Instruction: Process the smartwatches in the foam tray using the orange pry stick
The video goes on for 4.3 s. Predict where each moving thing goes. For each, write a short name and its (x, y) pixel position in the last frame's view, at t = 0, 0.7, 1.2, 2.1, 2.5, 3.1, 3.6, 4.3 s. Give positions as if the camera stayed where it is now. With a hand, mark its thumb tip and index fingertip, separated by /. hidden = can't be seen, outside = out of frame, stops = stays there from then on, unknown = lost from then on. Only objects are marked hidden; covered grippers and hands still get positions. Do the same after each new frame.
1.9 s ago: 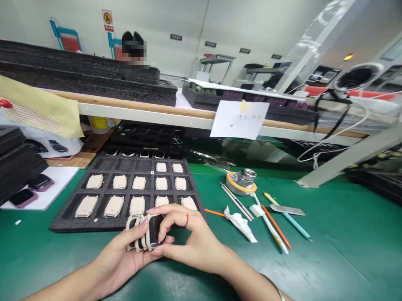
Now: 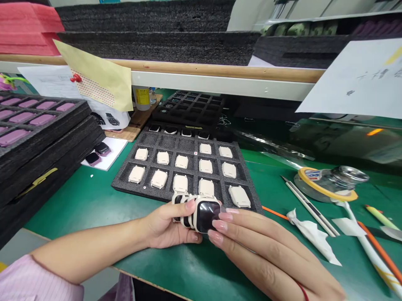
cream smartwatch: (207, 216) (207, 215) (194, 151) (184, 145) stops
left hand: (196, 203)/(213, 210) (196, 194)/(217, 216) (197, 194)/(209, 212) (196, 187)/(203, 210) (196, 192)/(214, 212) (196, 192)/(214, 212) (198, 194)/(214, 212) (198, 188)/(212, 216)
right hand: (250, 260)/(220, 241) (203, 230)/(208, 194) (191, 157)/(192, 144) (203, 211)/(201, 216) (246, 185)/(250, 182) (245, 195)/(249, 189) unknown

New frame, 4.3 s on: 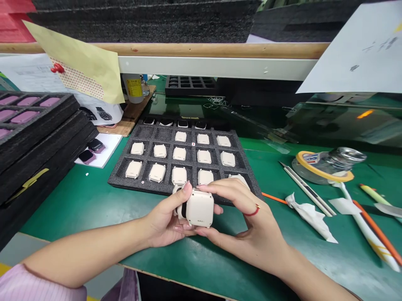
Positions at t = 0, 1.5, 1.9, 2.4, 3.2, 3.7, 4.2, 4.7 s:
cream smartwatch: (200, 209) (160, 134) stops
cream smartwatch: (185, 207) (201, 207) (202, 207) (201, 210) (199, 208) (202, 211) (204, 194) (221, 126)
cream smartwatch: (178, 205) (181, 204) (182, 203) (180, 204) (180, 204) (182, 206) (185, 205) (200, 221)
left hand: (198, 179)/(213, 207) (197, 180)/(205, 195) (198, 180)/(211, 199) (194, 179)/(217, 202) (195, 183)/(212, 200) (196, 179)/(213, 209) (192, 175)/(208, 204) (207, 189)/(226, 223)
right hand: (196, 220)/(198, 189) (196, 218)/(202, 209) (234, 185)/(236, 195) (249, 193)/(265, 169) (236, 237)/(203, 224) (196, 223)/(198, 191) (198, 199)/(198, 175) (215, 120)/(214, 115)

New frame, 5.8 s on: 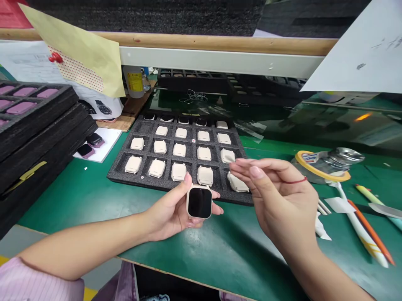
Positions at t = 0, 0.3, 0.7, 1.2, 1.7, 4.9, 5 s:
cream smartwatch: (200, 202) (200, 202) (200, 202) (201, 203) (205, 209) (142, 129) (142, 129)
left hand: (192, 168)/(216, 197) (192, 170)/(217, 197) (196, 172)/(209, 200) (196, 174)/(213, 201) (203, 179)/(214, 206) unknown
right hand: (249, 167)/(251, 166) (244, 175)/(246, 171) (230, 214)/(211, 207) (222, 238)/(200, 227) (192, 220)/(197, 187) (175, 116)/(176, 113) (182, 113)/(183, 110)

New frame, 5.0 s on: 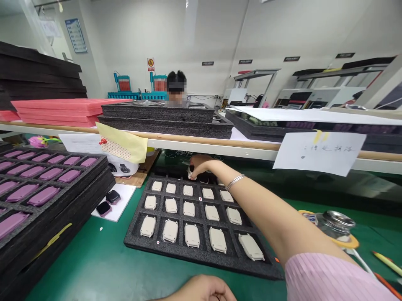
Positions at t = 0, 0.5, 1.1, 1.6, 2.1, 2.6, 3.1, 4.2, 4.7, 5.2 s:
stack of cream smartwatches: hidden hidden (211, 187) (228, 271) (232, 276) (232, 276) (231, 276) (225, 288) (232, 282) (231, 281)
cream smartwatch: hidden hidden (221, 189) (248, 278) (252, 284) (251, 283) (250, 283) (245, 289) (252, 289) (251, 288)
right hand: (191, 172)/(191, 168) (195, 175)/(196, 171) (204, 195)/(209, 185) (217, 286)/(215, 239) (217, 288)/(230, 225) (216, 285)/(226, 228) (217, 289)/(228, 225) (246, 273)/(212, 227) outside/(225, 221) outside/(227, 224)

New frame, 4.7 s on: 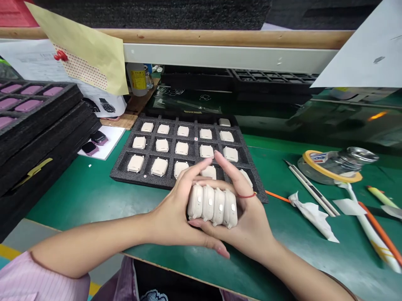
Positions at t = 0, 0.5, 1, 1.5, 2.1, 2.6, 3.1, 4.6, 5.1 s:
cream smartwatch: (231, 209) (229, 208) (225, 211) (227, 207) (222, 211) (221, 211) (221, 211) (232, 209) (225, 215)
left hand: (224, 249)/(211, 159) (230, 237)/(225, 211) (225, 217)/(220, 197) (217, 217)/(215, 191) (207, 207)/(209, 187) (205, 208)/(209, 188) (208, 208)/(212, 187) (206, 188)/(212, 191) (226, 220)/(217, 197)
right hand: (188, 218)/(215, 151) (191, 218)/(217, 152) (196, 212)/(216, 153) (198, 212)/(216, 151) (196, 206)/(220, 154) (197, 202)/(219, 152) (197, 204)/(219, 155) (197, 212)/(219, 154) (195, 213)/(214, 160)

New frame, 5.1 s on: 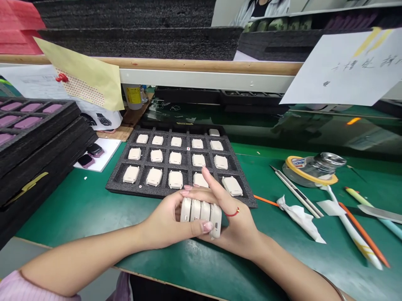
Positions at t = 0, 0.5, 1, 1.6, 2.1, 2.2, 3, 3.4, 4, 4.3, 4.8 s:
stack of cream smartwatches: (197, 215) (194, 216) (197, 226) (203, 211) (183, 206) (183, 204) (178, 210) (176, 209) (178, 204) (180, 207) (177, 208)
cream smartwatch: (215, 221) (212, 219) (217, 226) (223, 215) (200, 206) (199, 203) (197, 210) (197, 210) (196, 202) (201, 208) (195, 206)
left hand: (216, 226)/(209, 204) (221, 242)/(213, 208) (217, 242)/(218, 213) (223, 262)/(196, 170) (195, 192)/(206, 193) (195, 192)/(206, 192) (186, 185)/(212, 209) (186, 186)/(208, 194) (187, 184)/(200, 189) (190, 186)/(203, 198) (186, 182)/(206, 197)
right hand: (188, 221)/(201, 170) (187, 248)/(203, 174) (218, 183)/(192, 172) (186, 223)/(208, 159) (198, 217)/(206, 214) (201, 208)/(206, 211) (193, 220)/(197, 189) (218, 208)/(223, 175) (202, 227)/(190, 213) (190, 219)/(193, 188) (197, 214)/(194, 185)

